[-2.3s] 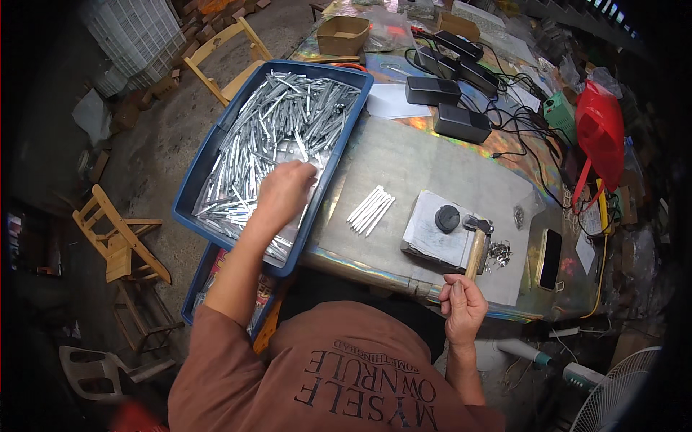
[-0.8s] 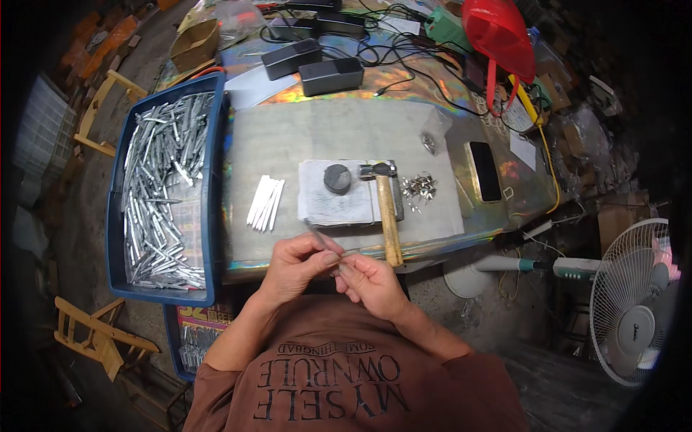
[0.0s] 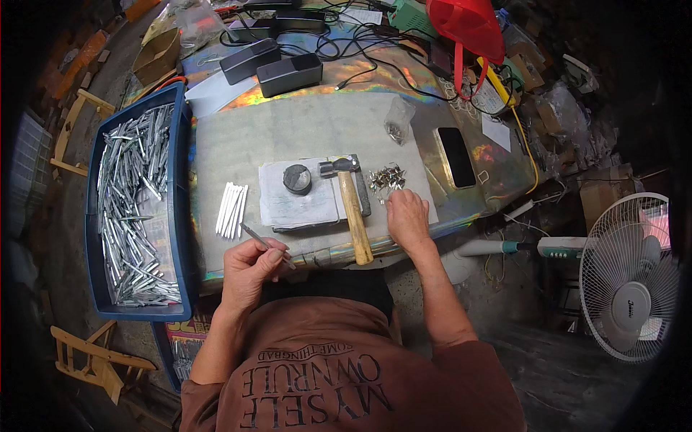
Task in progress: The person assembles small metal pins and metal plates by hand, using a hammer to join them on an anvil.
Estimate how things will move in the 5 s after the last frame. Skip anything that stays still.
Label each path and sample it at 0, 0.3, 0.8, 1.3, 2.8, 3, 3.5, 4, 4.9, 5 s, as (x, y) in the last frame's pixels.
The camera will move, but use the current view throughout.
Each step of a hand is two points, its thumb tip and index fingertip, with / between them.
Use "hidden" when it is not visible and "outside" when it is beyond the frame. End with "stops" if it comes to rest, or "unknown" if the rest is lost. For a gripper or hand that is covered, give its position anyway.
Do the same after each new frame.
slim silver metal strip: (267, 246) (265, 248) (268, 250) (274, 250) (289, 235) (288, 235) (288, 236) (287, 235) (298, 242) (301, 238)
small metal pin: hidden hidden (399, 196) (415, 197) (328, 253) (327, 252) (324, 250) (323, 249) stops
left hand: (278, 250)/(283, 249) (276, 252)/(281, 251) (279, 255)/(282, 254) (284, 254)/(288, 253) (296, 235)/(307, 233) (294, 236)/(303, 232) (292, 237)/(302, 232) (294, 237)/(304, 232) (309, 247)/(310, 240) (315, 249)/(318, 245)
right hand: (391, 202)/(395, 201) (407, 202)/(410, 202) (404, 202)/(408, 201) (414, 198)/(414, 196) (336, 246)/(332, 250) unknown

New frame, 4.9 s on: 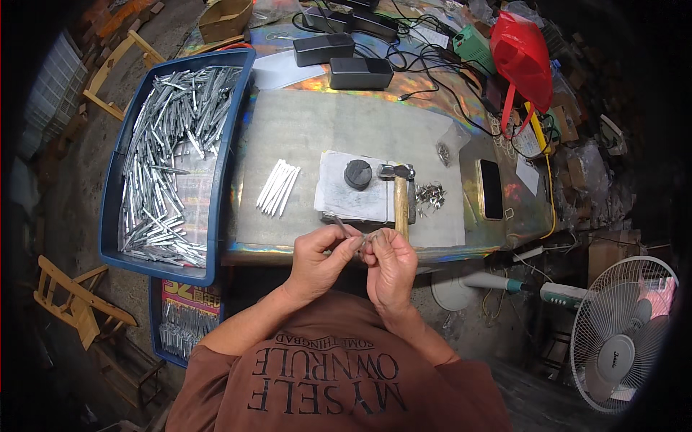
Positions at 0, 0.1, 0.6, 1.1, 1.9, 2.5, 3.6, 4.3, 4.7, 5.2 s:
slim silver metal strip: (346, 232) (349, 229) (345, 223) (333, 215) (329, 218) (327, 218) (340, 158) (370, 169) (373, 181) (373, 186)
left hand: (357, 239)/(358, 233) (363, 242)/(365, 239) (357, 236)/(356, 241) (347, 226)/(350, 229) (334, 215)/(342, 219) (341, 222)/(347, 223) (353, 163)/(355, 166) (372, 175)/(370, 169) (370, 179)/(368, 172) (366, 174)/(365, 169)
right hand: (381, 233)/(375, 239) (380, 233)/(374, 239) (366, 237)/(367, 239) (366, 239)/(365, 242) (364, 240)/(361, 244) (364, 239)/(360, 240) unknown

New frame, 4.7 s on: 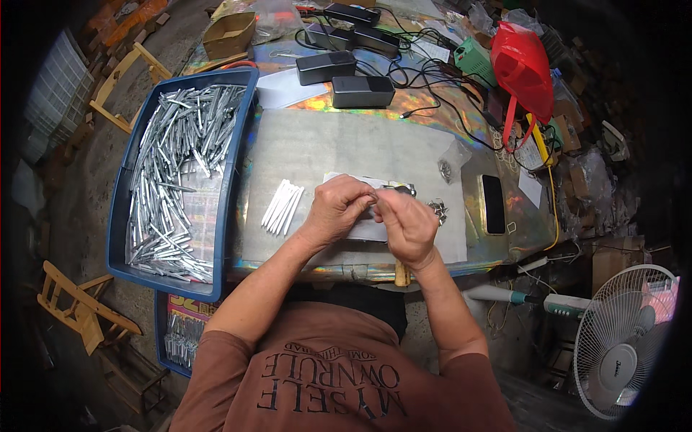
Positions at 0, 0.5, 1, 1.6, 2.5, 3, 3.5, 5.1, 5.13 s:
wooden-handled hammer: (401, 229) (401, 225) (442, 213) (411, 222) (411, 224) (404, 225) stops
slim silver metal strip: (374, 202) (375, 206) (378, 208) (379, 215) (373, 200) (359, 252) (360, 269) hidden hidden
left hand: (372, 199)/(370, 192) (368, 194)/(367, 190) (371, 198)/(371, 191) (372, 201)/(371, 195) (365, 191)/(369, 187) (352, 253)/(351, 249) (354, 273)/(351, 265) (178, 263)/(180, 229) (177, 261)/(181, 230)
right hand: (380, 202)/(380, 192) (388, 239)/(396, 217) (427, 247)/(437, 214) (438, 247)/(444, 205) (413, 242)/(417, 214) (399, 262)/(402, 241) (380, 257)/(370, 259) (386, 265)/(374, 260) unknown

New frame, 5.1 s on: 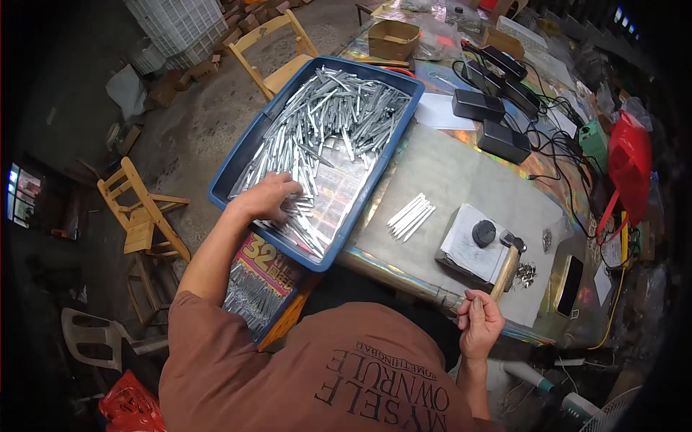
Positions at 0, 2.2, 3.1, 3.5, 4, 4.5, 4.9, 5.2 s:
slim silver metal strip: hidden (449, 285) (424, 271) (427, 267) (430, 264) (430, 258) (446, 268) (445, 280)
small metal pin: hidden hidden hidden (515, 281) (520, 285) (520, 299) (471, 297) (458, 290)
left hand: (282, 216)/(298, 191) (440, 277)/(445, 270) (427, 282)/(430, 277) (427, 277)/(432, 266) (427, 279)/(436, 261) (437, 276)/(440, 267) (453, 278)/(456, 275) (455, 289)/(453, 290)

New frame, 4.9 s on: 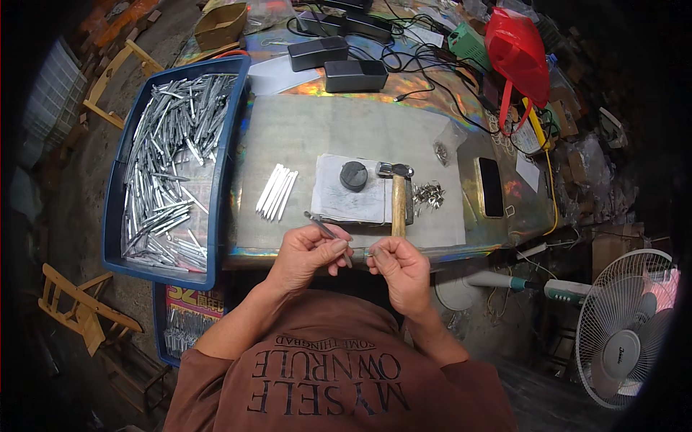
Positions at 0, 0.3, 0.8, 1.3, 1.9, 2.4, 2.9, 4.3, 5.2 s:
slim silver metal strip: (330, 234) (335, 246) (333, 249) (313, 232) (311, 251) (307, 236) (327, 167) (359, 175) (370, 191)
small metal pin: (371, 252) (355, 250) (349, 250) (346, 252) (345, 250) hidden hidden hidden hidden
left hand: (341, 241)/(346, 235) (348, 251)/(350, 252) (340, 248)/(342, 250) (322, 231)/(328, 228) (330, 247)/(332, 234) (333, 238)/(337, 231) (346, 172)/(347, 170) (361, 177)/(360, 171) (363, 181)/(361, 174)
right hand: (379, 249)/(374, 249) (359, 248)/(359, 248) (353, 251)/(356, 251) (353, 250)/(346, 255) (355, 247)/(349, 255) (354, 241)/(348, 247) (363, 247)/(347, 249) (362, 184)/(366, 168) (396, 233)/(405, 217)

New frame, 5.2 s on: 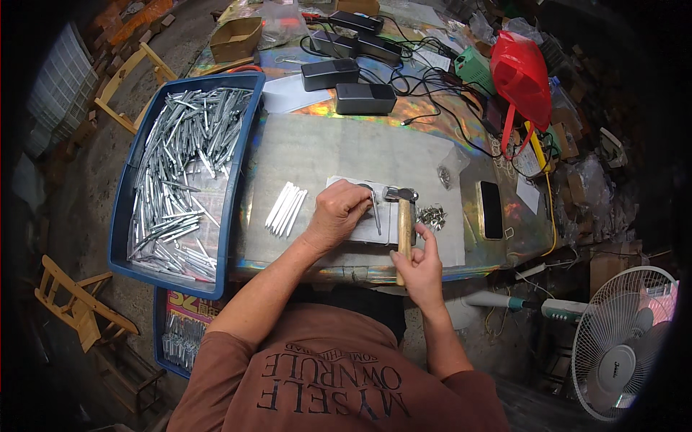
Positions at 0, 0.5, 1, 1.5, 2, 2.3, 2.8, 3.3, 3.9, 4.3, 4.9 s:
wooden-handled hammer: (404, 228) (428, 211) (487, 204) (424, 219) (400, 227) stops
slim silver metal strip: (376, 213) (376, 212) (377, 213) (374, 210) (351, 220) (371, 258) (373, 262) (280, 213) hidden hidden hidden
slim silver metal strip: (202, 208) (202, 208) (202, 208) (202, 208) (202, 208) (202, 208) (202, 208) (202, 208) (202, 208) (210, 217) (246, 219)
left hand: (370, 202)/(368, 196) (370, 202)/(368, 196) (372, 201)/(369, 197) (368, 200)/(367, 195) (352, 217)/(352, 213) (363, 253)/(361, 246) (362, 264)/(360, 257) (288, 229)/(285, 225) (278, 229)/(275, 222) (207, 220)/(210, 216) (247, 212)/(251, 199)
right hand: (399, 253)/(407, 238) (434, 253)/(442, 211) (469, 251)/(485, 207) (425, 247)/(431, 211) (417, 246)/(423, 226) (373, 271)/(380, 249) (389, 257)/(384, 254) (403, 258)/(393, 247) (399, 261)/(389, 256) (400, 262)/(389, 256) (385, 267)/(377, 260)

